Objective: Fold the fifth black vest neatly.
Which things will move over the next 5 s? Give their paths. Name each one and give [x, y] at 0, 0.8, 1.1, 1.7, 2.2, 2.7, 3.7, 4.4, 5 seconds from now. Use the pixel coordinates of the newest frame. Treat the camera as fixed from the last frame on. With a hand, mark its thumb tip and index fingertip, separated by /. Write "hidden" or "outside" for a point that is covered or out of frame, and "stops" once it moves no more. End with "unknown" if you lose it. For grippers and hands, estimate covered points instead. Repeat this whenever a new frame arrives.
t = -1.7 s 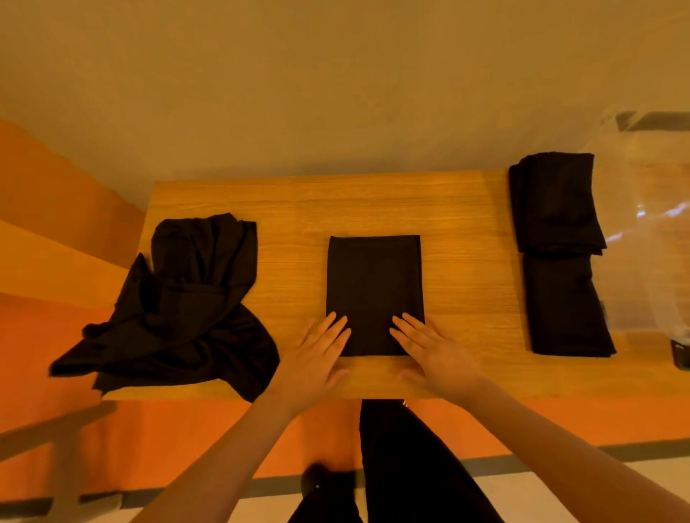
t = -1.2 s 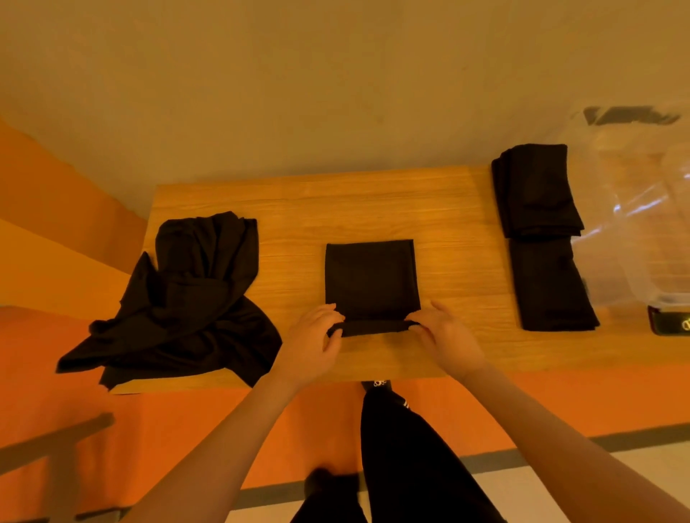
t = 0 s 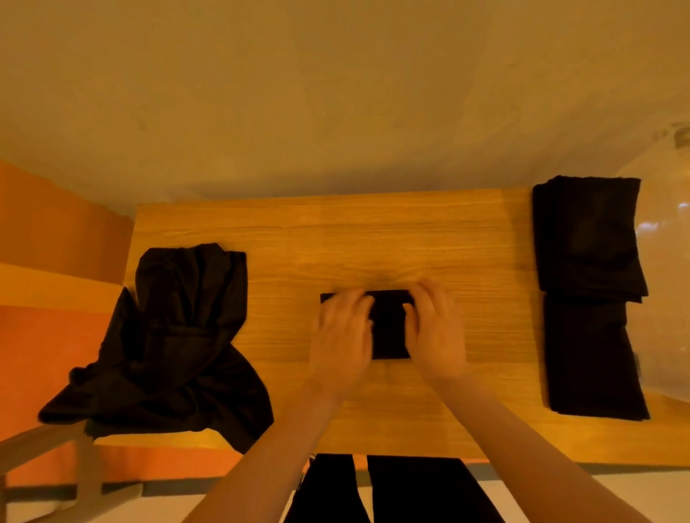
black vest: [386, 324] [378, 325] [389, 330] [406, 341] [489, 347] [604, 438] [610, 380] [608, 353] [618, 359]
left hand: [370, 320]/[367, 300] [350, 364]/[349, 314] [348, 339]/[336, 297] [396, 321]/[381, 321] [487, 327]/[478, 320] [627, 391]/[645, 354] [601, 337]/[606, 315] [586, 354]/[550, 311] [617, 357]/[617, 334]
right hand: [408, 301]/[406, 281] [368, 364]/[392, 322] [377, 376]/[413, 330] [392, 377]/[423, 321] [502, 370]/[512, 335] [642, 372]/[619, 359] [626, 419]/[624, 404] [606, 400]/[613, 367] [594, 400]/[603, 363]

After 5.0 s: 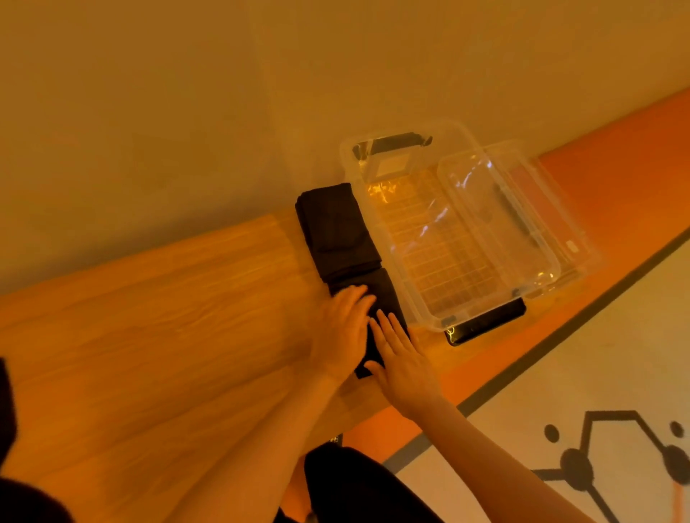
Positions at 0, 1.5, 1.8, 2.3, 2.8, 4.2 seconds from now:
black vest: [6, 415] outside outside outside outside hidden
left hand: [368, 312]/[369, 295] outside outside unknown
right hand: [362, 351]/[374, 320] outside outside unknown

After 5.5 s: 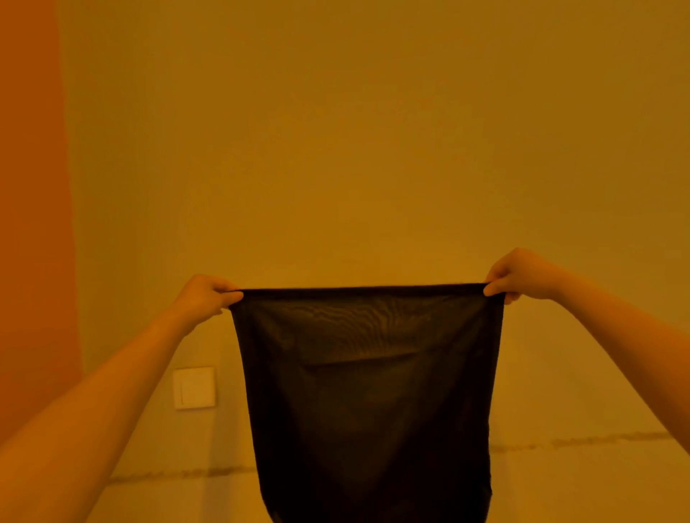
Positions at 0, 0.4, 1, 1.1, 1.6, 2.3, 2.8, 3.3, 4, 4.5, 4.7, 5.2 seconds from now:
black vest: [370, 410] [383, 427] [382, 439] [384, 488] outside outside outside outside outside outside outside outside
left hand: [239, 292]/[242, 295] [261, 334]/[259, 337] [228, 335]/[230, 330] [207, 405]/[214, 407] outside unknown
right hand: [487, 291]/[489, 292] [490, 317]/[490, 320] [509, 315]/[503, 316] [536, 378]/[528, 373] outside unknown

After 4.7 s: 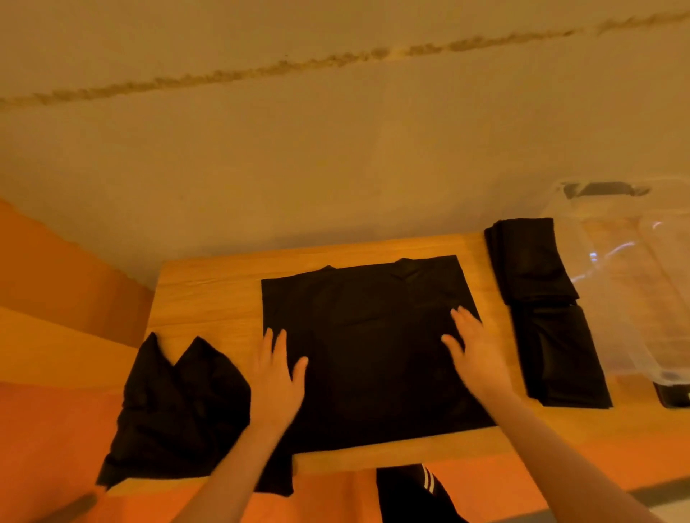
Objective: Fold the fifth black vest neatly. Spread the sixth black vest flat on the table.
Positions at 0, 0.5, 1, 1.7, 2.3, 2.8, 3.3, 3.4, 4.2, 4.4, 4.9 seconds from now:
black vest: [374, 354] [380, 351] [376, 323] [379, 322] [375, 328] [377, 333] [375, 335] [376, 336] [385, 280] [386, 258] [382, 338]
left hand: [305, 355]/[284, 334] [269, 276]/[261, 283] [256, 248]/[252, 252] [302, 295]/[282, 280] [328, 368]/[312, 352] [314, 436]/[297, 408] [272, 478]/[288, 437] [277, 465]/[289, 435] [186, 217]/[199, 221] [139, 162]/[148, 175] [92, 253]/[113, 253]
right hand: [443, 335]/[452, 306] [445, 258]/[453, 255] [452, 231]/[450, 229] [413, 254]/[424, 236] [450, 357]/[452, 326] [465, 404]/[466, 369] [507, 456]/[490, 416] [516, 451]/[490, 412] [569, 215]/[564, 218] [631, 168]/[611, 168] outside

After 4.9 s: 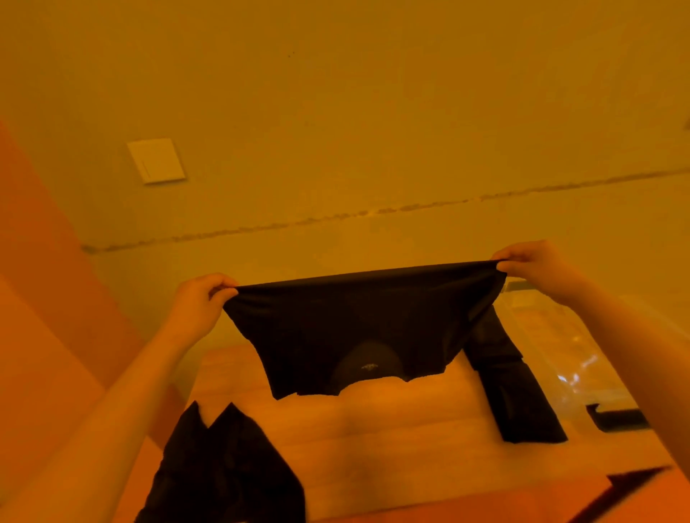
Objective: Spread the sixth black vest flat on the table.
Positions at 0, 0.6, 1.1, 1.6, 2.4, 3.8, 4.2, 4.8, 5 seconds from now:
black vest: [364, 327] [366, 427] [377, 389] [376, 386] [373, 381] [379, 403] [383, 425] [382, 402] [381, 395]
left hand: [230, 287]/[237, 288] [225, 338]/[231, 343] [294, 338]/[293, 341] [326, 371]/[314, 353] [341, 487]/[336, 445] [359, 518]/[338, 470] outside/[332, 510] [325, 431]/[327, 419] [317, 381]/[319, 382]
right hand: [498, 267]/[490, 266] [513, 309]/[500, 301] [435, 320]/[435, 324] [410, 359]/[414, 341] [456, 438]/[455, 409] [434, 483]/[438, 451] outside/[461, 490] [444, 401]/[437, 394] [434, 371]/[428, 374]

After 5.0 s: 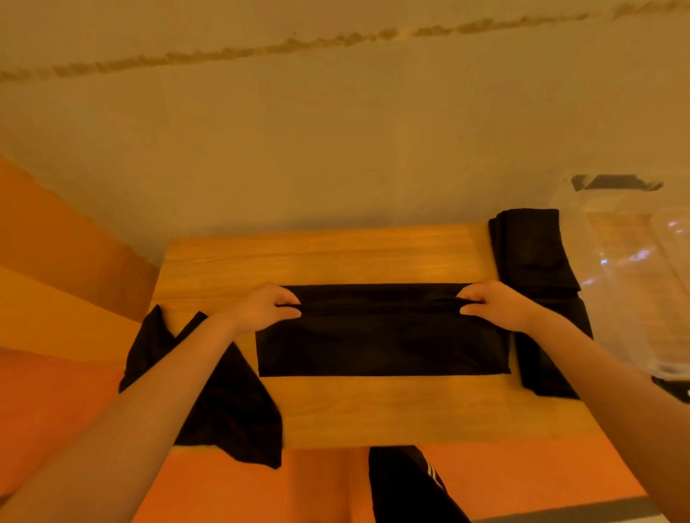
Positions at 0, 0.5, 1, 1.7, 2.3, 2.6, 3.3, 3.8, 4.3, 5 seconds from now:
black vest: [383, 331] [381, 322] [379, 323] [382, 323] [378, 315] [368, 320] [354, 343] [358, 350] [364, 372] [375, 387]
left hand: [301, 308]/[305, 305] [288, 283]/[284, 287] [331, 287]/[329, 278] [316, 279]/[306, 274] [319, 286]/[309, 256] [356, 293]/[338, 260] [390, 435]/[384, 390] [387, 460]/[393, 445] [378, 463]/[388, 442] [375, 465]/[389, 429]
right hand: [459, 308]/[449, 309] [454, 281]/[455, 286] [411, 286]/[407, 277] [441, 273]/[447, 265] [443, 303]/[468, 282] [460, 333]/[467, 311] [452, 406]/[461, 406] [440, 407]/[442, 405] [437, 456]/[424, 421] [442, 482]/[425, 460]

